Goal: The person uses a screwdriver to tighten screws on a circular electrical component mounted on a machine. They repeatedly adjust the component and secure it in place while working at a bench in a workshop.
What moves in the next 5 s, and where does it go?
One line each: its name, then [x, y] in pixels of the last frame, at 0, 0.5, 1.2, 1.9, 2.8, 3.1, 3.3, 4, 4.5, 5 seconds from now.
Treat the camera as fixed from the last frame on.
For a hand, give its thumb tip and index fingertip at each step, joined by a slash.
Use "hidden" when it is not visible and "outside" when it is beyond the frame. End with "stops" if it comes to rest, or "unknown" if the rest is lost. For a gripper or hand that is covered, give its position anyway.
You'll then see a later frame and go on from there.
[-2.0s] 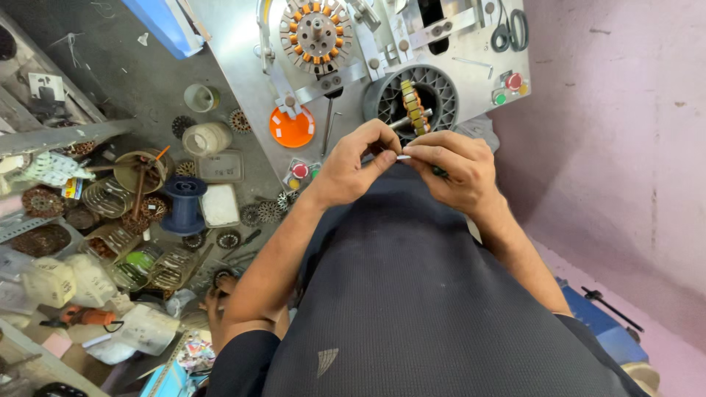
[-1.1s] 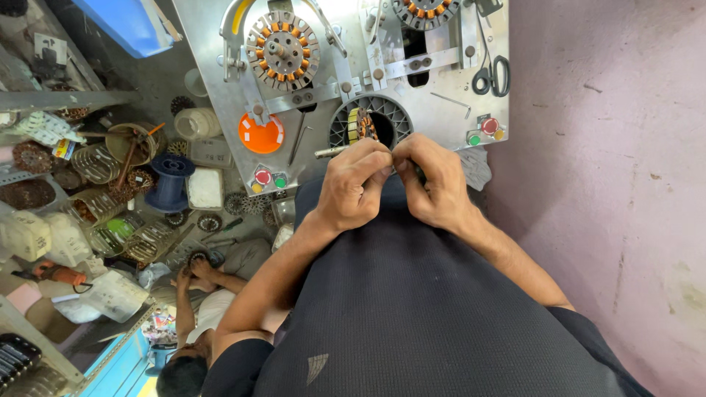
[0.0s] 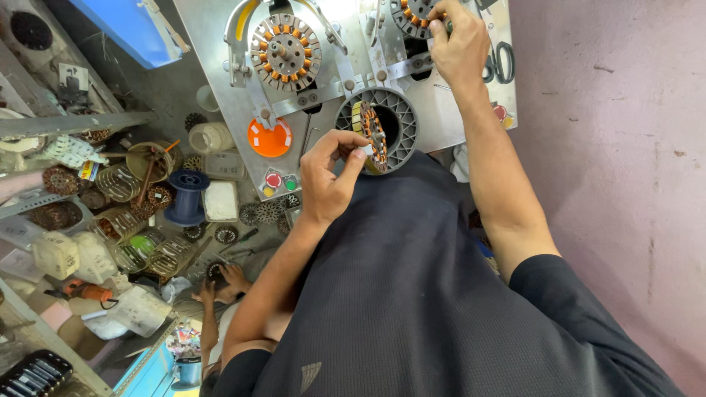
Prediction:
green-handled screwdriver: [448, 30] [444, 38] [443, 32] [443, 21] [427, 144] [433, 150] [435, 163] [426, 152] [412, 161] [409, 157]
small white insulation piece: [366, 149] [371, 148] [377, 146] [380, 150] [392, 139] [397, 145] [399, 152] [392, 138] [384, 139] [383, 135]
left hand: [359, 149]/[362, 143] [364, 147]/[367, 141] [369, 146]/[371, 138] [372, 149]/[374, 144] [384, 141]/[378, 121] [396, 147]/[393, 137] [396, 152]/[392, 145] [375, 142]/[384, 109] [376, 148]/[376, 121] [370, 141]/[375, 122]
right hand: [433, 22]/[435, 15] [403, 40]/outside [402, 37]/[450, 2] [402, 29]/outside [398, 147]/[403, 130] [401, 152]/[404, 140] [402, 157]/[408, 143] [397, 139]/[402, 134] [388, 141]/[392, 137] [388, 143]/[386, 139]

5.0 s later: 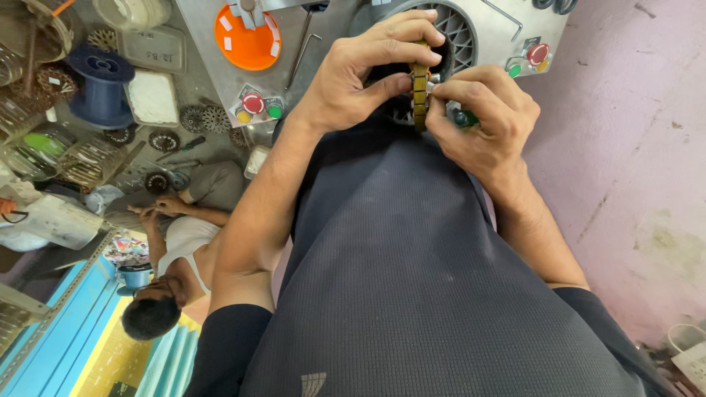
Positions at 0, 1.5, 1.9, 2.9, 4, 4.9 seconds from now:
green-handled screwdriver: [466, 117] [477, 65] [524, 70] [508, 123] [510, 76] [538, 91]
copper-wound stator with yellow rim and steel shaft: [420, 86] [404, 94] [416, 91] [461, 92] [463, 105] [470, 103]
left hand: [414, 85]/[432, 61] [405, 96]/[427, 56] [431, 144]/[441, 25] [433, 83]/[450, 45] [429, 93]/[452, 64] [235, 51]/[229, 40]
right hand: [436, 90]/[441, 88] [436, 90]/[445, 74] [526, 65]/[560, 33] [480, 105]/[561, 125] [488, 77]/[556, 51] [512, 79]/[600, 66]

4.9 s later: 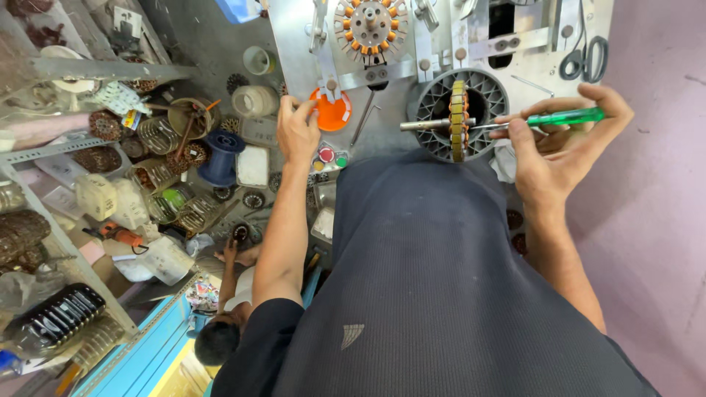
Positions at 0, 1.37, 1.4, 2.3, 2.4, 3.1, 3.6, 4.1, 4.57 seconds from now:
green-handled screwdriver: [538, 120] [503, 146] [503, 145] [503, 152] [503, 154] [496, 154] [489, 151] [512, 129] [517, 115]
copper-wound stator with yellow rim and steel shaft: [459, 121] [459, 121] [459, 121] [463, 124] [463, 123] [461, 128] [461, 130] [461, 131] [467, 135]
small white insulation piece: hidden [474, 140] [474, 139] [476, 125] [476, 126] [474, 129] [473, 127] hidden hidden
left hand: [316, 114]/[314, 106] [468, 143]/[468, 134] [469, 143]/[468, 134] [459, 137]/[471, 109] stops
right hand: [518, 114]/[581, 97] [480, 140]/[484, 130] [480, 139]/[485, 129] [480, 131]/[488, 126] [480, 132]/[486, 126] [477, 133]/[481, 130] [475, 138]/[475, 133] [475, 138]/[475, 124] [475, 136]/[483, 121]

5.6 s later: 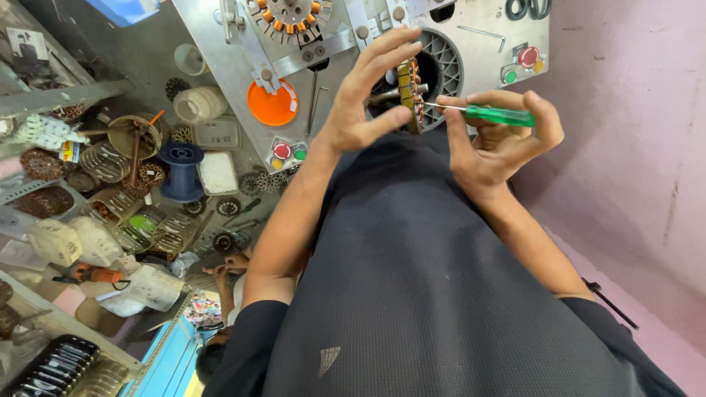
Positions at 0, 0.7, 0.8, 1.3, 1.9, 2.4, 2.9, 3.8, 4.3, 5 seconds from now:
green-handled screwdriver: [479, 112] [448, 103] [464, 104] [460, 79] [484, 106] [496, 65] outside outside outside outside
small white insulation piece: hidden hidden hidden hidden hidden hidden hidden [301, 119] [305, 120] [323, 107]
left hand: [410, 119]/[413, 51] [407, 109]/[421, 73] [405, 104]/[420, 69] [407, 108]/[418, 85] [346, 110]/[337, 93] [271, 99]/[263, 101] [285, 109]/[277, 109] [295, 123]/[294, 117] [299, 124]/[298, 118] [317, 108]/[316, 103]
right hand: [451, 109]/[523, 96] [436, 104]/[470, 110] [443, 100]/[487, 97] [437, 88]/[477, 64] [460, 97]/[517, 104] [478, 60]/[479, 40] outside outside outside outside

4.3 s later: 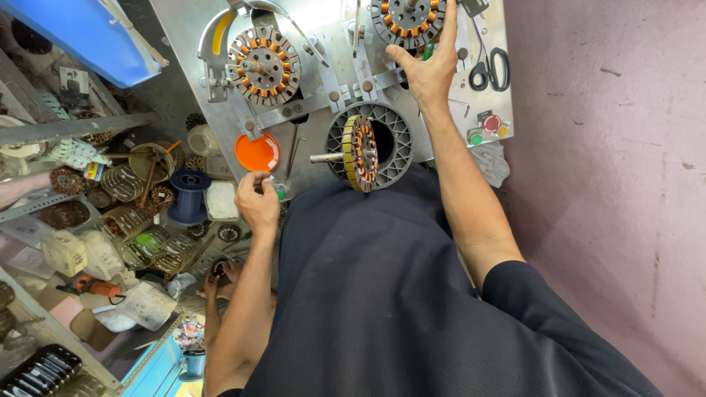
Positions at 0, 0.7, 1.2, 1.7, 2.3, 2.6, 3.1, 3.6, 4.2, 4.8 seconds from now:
green-handled screwdriver: [427, 51] [429, 44] [424, 43] [411, 103] [386, 214] [374, 214] [380, 189] [372, 191] [369, 181] [387, 150]
copper-wound stator with yellow rim and steel shaft: [360, 153] [360, 153] [360, 153] [360, 153] [360, 153] [360, 153] [366, 158] [369, 159] [373, 162] [381, 163]
small white insulation piece: [271, 176] [275, 173] [346, 138] [401, 152] [345, 200] [340, 206] [349, 170] [351, 162] [351, 155] [356, 165]
left hand: [264, 180]/[265, 174] [268, 174]/[269, 169] [336, 139]/[339, 132] [391, 153]/[391, 146] [340, 200]/[339, 198] [332, 204]/[330, 199] [338, 173]/[344, 148] [341, 169]/[345, 146] [339, 161]/[343, 146] [340, 168]/[341, 142]
right hand: [386, 50]/outside [388, 42]/outside [390, 41]/outside [410, 157]/[412, 140] [357, 201]/[357, 195] [353, 201]/[352, 198] [355, 171]/[355, 167] [356, 164]/[353, 163] [358, 166]/[351, 164] [359, 165]/[362, 154]

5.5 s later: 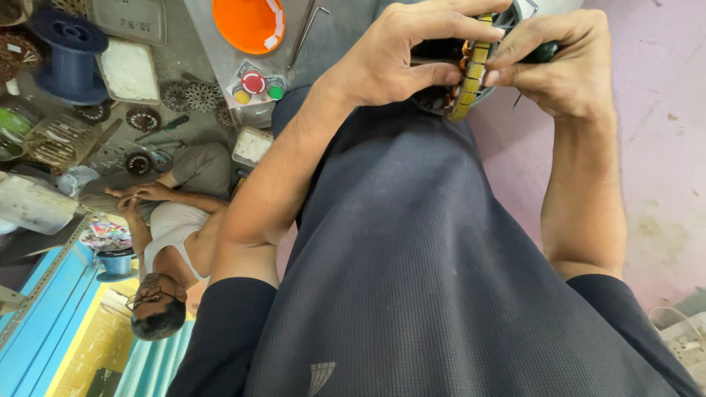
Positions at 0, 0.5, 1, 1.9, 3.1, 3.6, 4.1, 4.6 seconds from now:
green-handled screwdriver: [541, 57] [538, 61] [533, 75] [565, 83] [547, 131] [605, 110] [569, 83] [623, 83]
copper-wound stator with yellow rim and steel shaft: [471, 71] [472, 74] [468, 78] [462, 70] [482, 68] [484, 66] [488, 77] [483, 68]
left hand: [460, 86]/[494, 30] [456, 89]/[494, 39] [447, 91]/[492, 42] [471, 124]/[539, 3] [489, 72]/[521, 44] [479, 67]/[519, 45] [482, 74]/[520, 56] [274, 6]/[269, 1]
right hand: [488, 75]/[502, 58] [489, 89]/[502, 77] [476, 88]/[498, 70] [562, 80]/[621, 62] [523, 104]/[568, 147] [569, 91]/[647, 119] [539, 75]/[607, 73] [576, 84]/[662, 67]

